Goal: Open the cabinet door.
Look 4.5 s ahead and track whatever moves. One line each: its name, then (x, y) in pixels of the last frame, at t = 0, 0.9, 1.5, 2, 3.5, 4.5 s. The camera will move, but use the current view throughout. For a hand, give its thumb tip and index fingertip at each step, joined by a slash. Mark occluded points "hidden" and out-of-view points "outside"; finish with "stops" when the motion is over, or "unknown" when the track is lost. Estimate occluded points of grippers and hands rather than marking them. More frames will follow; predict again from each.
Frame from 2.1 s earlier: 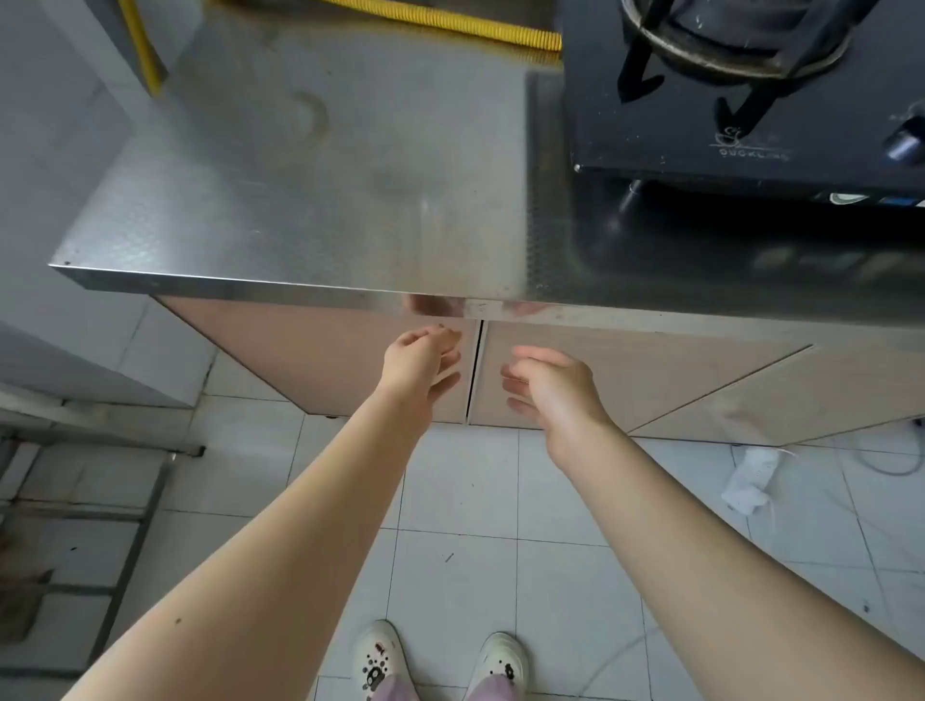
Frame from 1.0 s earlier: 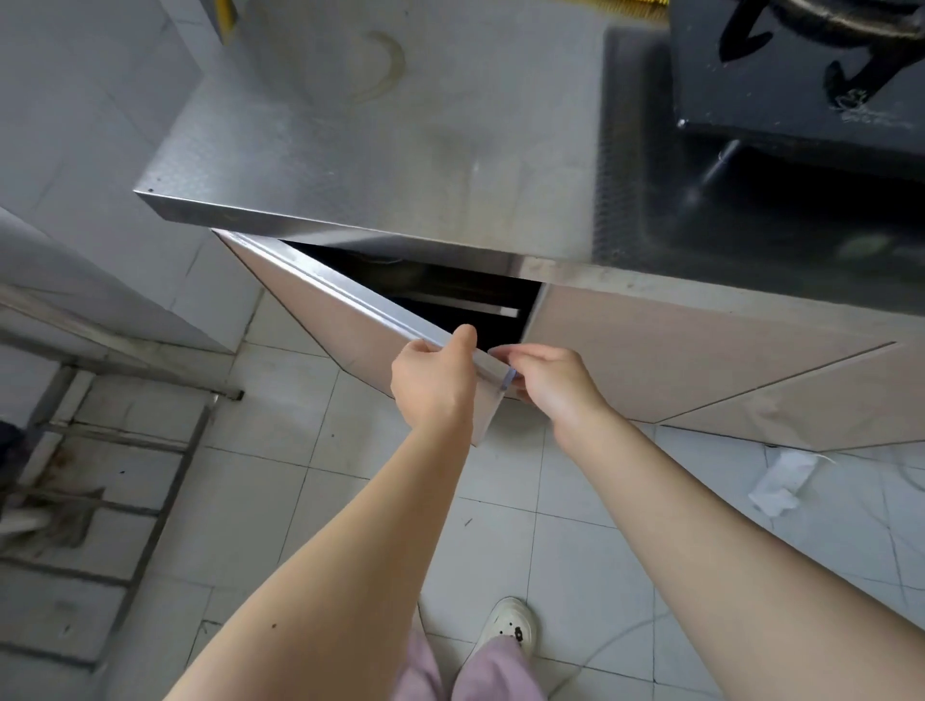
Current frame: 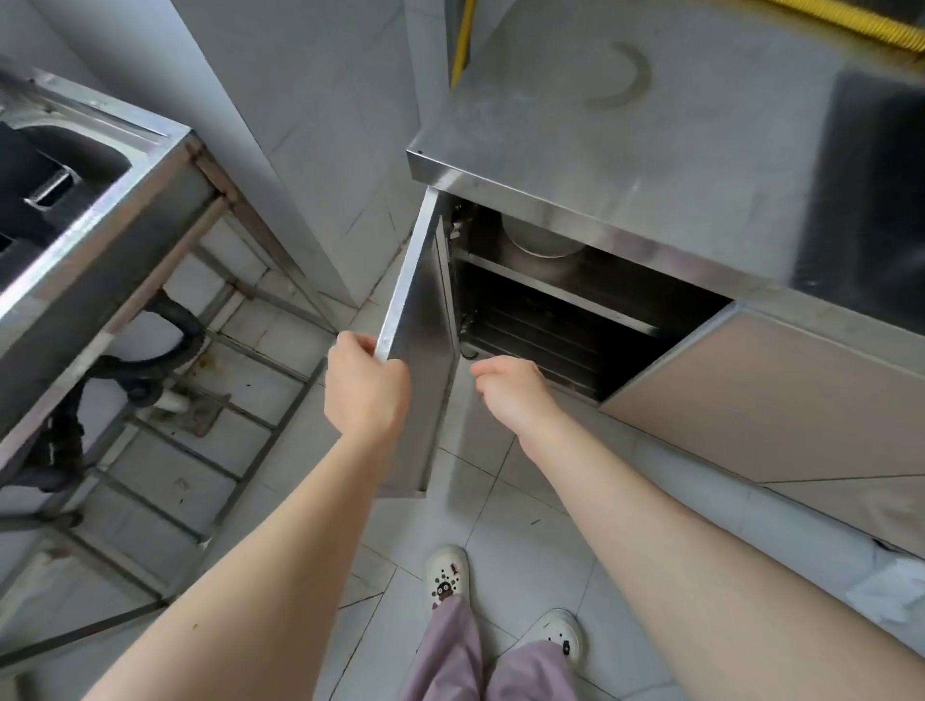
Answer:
pinkish-beige cabinet door with metal back: (415, 347) (364, 352) stops
pinkish-beige cabinet door with metal back: (766, 405) (766, 405) (766, 405) (821, 427) (890, 581) outside
left hand: (380, 368)/(376, 349) (601, 326)/(601, 277) (776, 344)/(766, 309) (782, 338)/(752, 306) (903, 535)/(880, 524) (886, 490)/(866, 468)
right hand: (487, 383)/(468, 364) (666, 341)/(646, 319) (846, 381)/(824, 358) (864, 379)/(842, 354) outside outside

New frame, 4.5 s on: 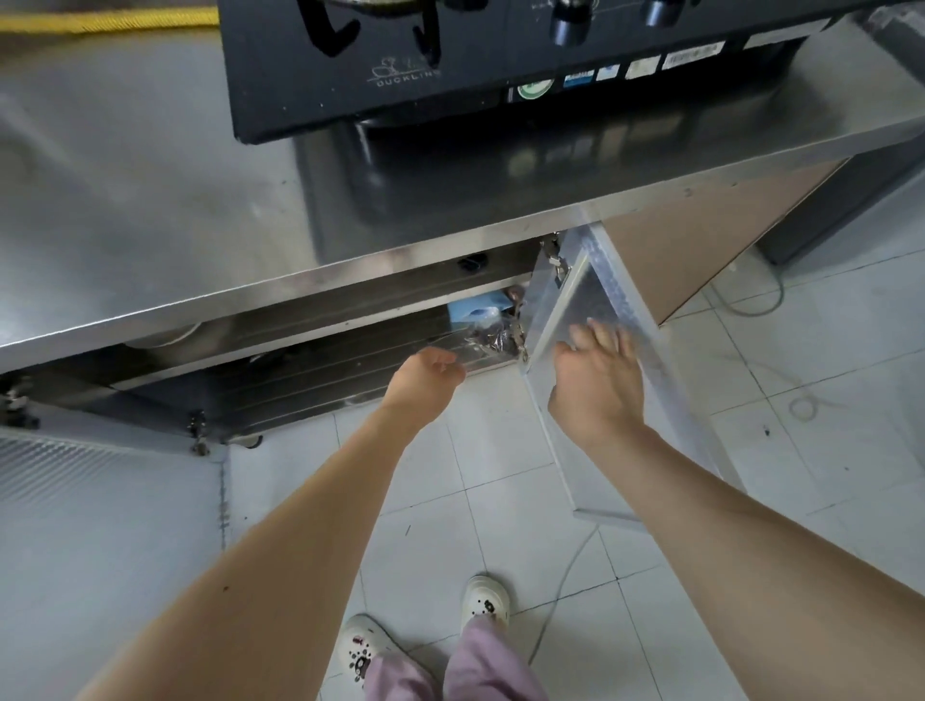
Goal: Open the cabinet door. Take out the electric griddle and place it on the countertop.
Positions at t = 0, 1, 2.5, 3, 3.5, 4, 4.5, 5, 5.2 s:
pinkish-beige cabinet door with metal back: (629, 390) (615, 356) stops
black round electric griddle: hidden hidden (250, 336) (250, 336) (252, 341) (290, 360) (300, 365) stops
left hand: (457, 366)/(453, 353) (168, 405)/(157, 391) (234, 359)/(204, 358) (223, 356)/(203, 357) (238, 360)/(215, 363) (268, 369)/(241, 351) (283, 369)/(257, 362) (243, 363)/(248, 369) (257, 364)/(250, 362)
right hand: (566, 385)/(560, 356) (219, 395)/(206, 393) (280, 351)/(298, 338) (255, 350)/(272, 351) (271, 355)/(281, 354) (327, 376)/(326, 376) (345, 380)/(343, 381) (346, 379)/(341, 377) (338, 363)/(337, 360)

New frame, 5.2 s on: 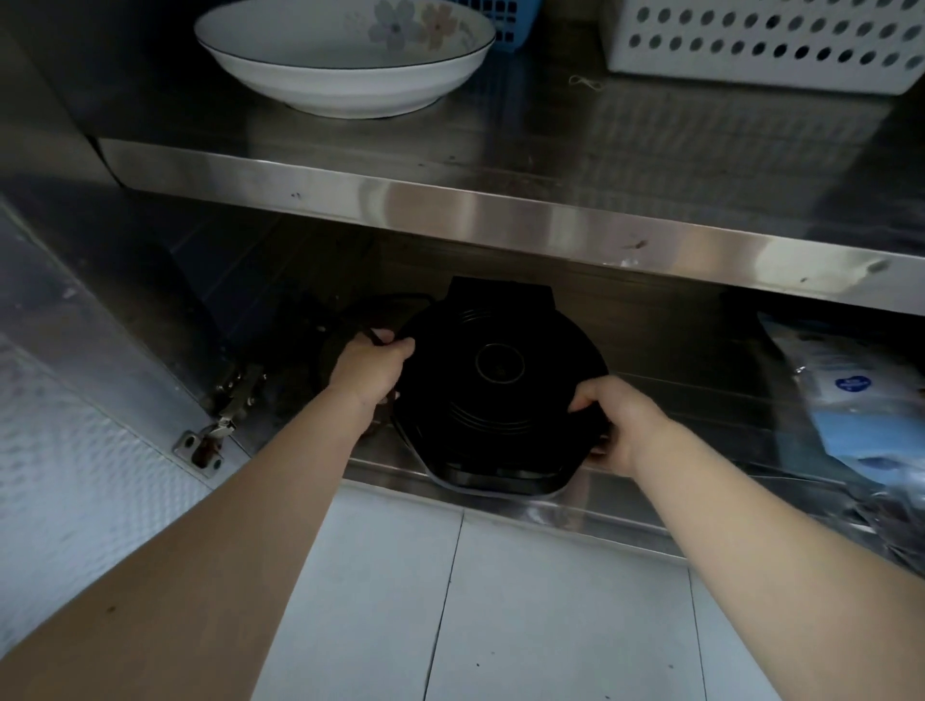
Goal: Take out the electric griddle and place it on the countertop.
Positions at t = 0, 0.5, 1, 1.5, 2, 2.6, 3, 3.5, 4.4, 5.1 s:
black round electric griddle: (500, 376) (499, 375) (499, 415) (485, 522) hidden hidden hidden hidden hidden hidden
left hand: (412, 338)/(398, 334) (461, 354)/(424, 349) (453, 392)/(417, 387) (370, 489)/(338, 440) unknown
right hand: (569, 415)/(567, 407) (533, 365)/(542, 386) (546, 403)/(554, 412) (586, 499)/(648, 466) unknown

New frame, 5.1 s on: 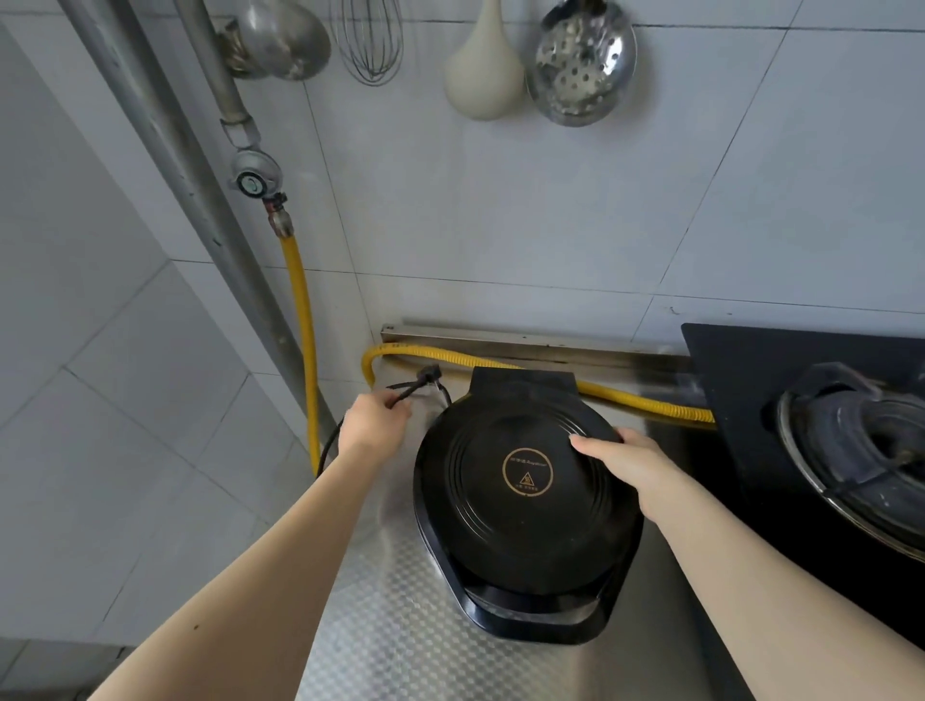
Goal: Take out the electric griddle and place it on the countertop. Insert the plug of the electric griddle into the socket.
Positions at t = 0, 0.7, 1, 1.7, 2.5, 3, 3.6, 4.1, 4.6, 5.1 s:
black power plug with cord: (428, 376) (511, 309) (526, 293) (693, 16) outside outside outside outside outside outside
left hand: (405, 397)/(412, 407) (461, 330)/(467, 337) (474, 310)/(488, 308) (431, 303)/(430, 314) (560, 102)/(578, 71) outside outside outside outside outside
right hand: (565, 435)/(590, 437) (513, 281)/(522, 311) (510, 278)/(524, 298) (652, 55)/(704, 4) outside outside outside outside outside outside

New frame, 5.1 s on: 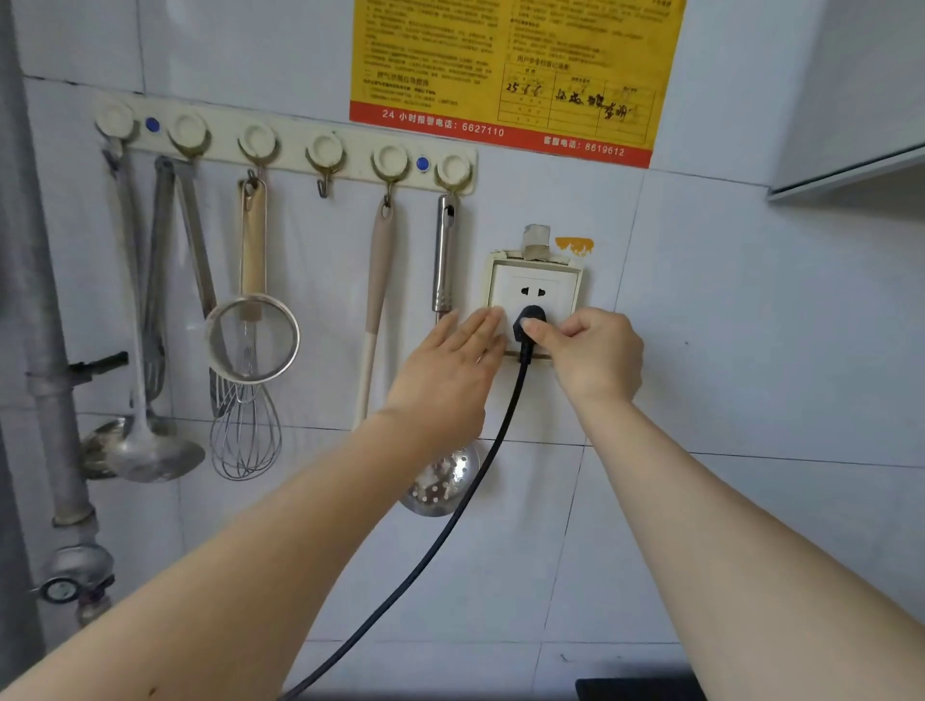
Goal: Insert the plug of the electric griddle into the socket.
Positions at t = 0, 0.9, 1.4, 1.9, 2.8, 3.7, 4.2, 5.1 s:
left hand: (481, 383)/(507, 315) (399, 502)/(427, 428) outside/(260, 669) outside outside outside outside outside
right hand: (527, 314)/(556, 343) (464, 446)/(480, 496) outside outside outside outside outside outside

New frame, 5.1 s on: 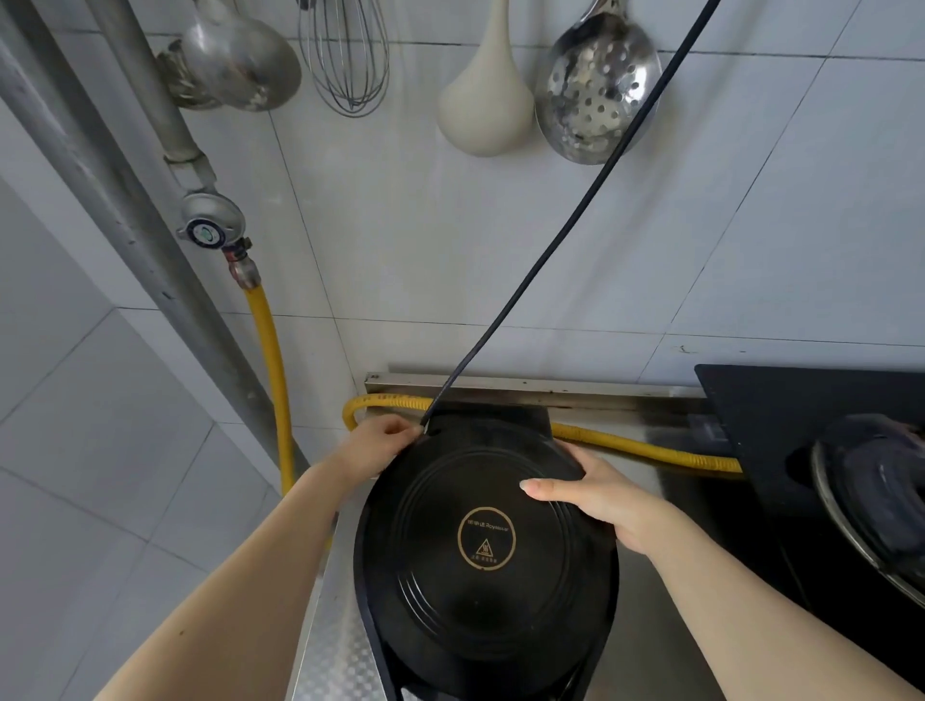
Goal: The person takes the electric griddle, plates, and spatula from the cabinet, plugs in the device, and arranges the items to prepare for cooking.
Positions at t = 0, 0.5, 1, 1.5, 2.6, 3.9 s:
black round electric griddle: (487, 549) (488, 563) (482, 568) (459, 569) (469, 620) (463, 607)
left hand: (420, 425)/(426, 435) (389, 429)/(383, 445) (405, 436)/(411, 435) (401, 430)/(410, 457) (434, 503)/(408, 484) (430, 497)/(384, 471)
right hand: (516, 485)/(538, 440) (519, 499)/(532, 442) (517, 501)/(528, 442) (488, 501)/(503, 470) (511, 549)/(519, 492) (506, 521)/(524, 509)

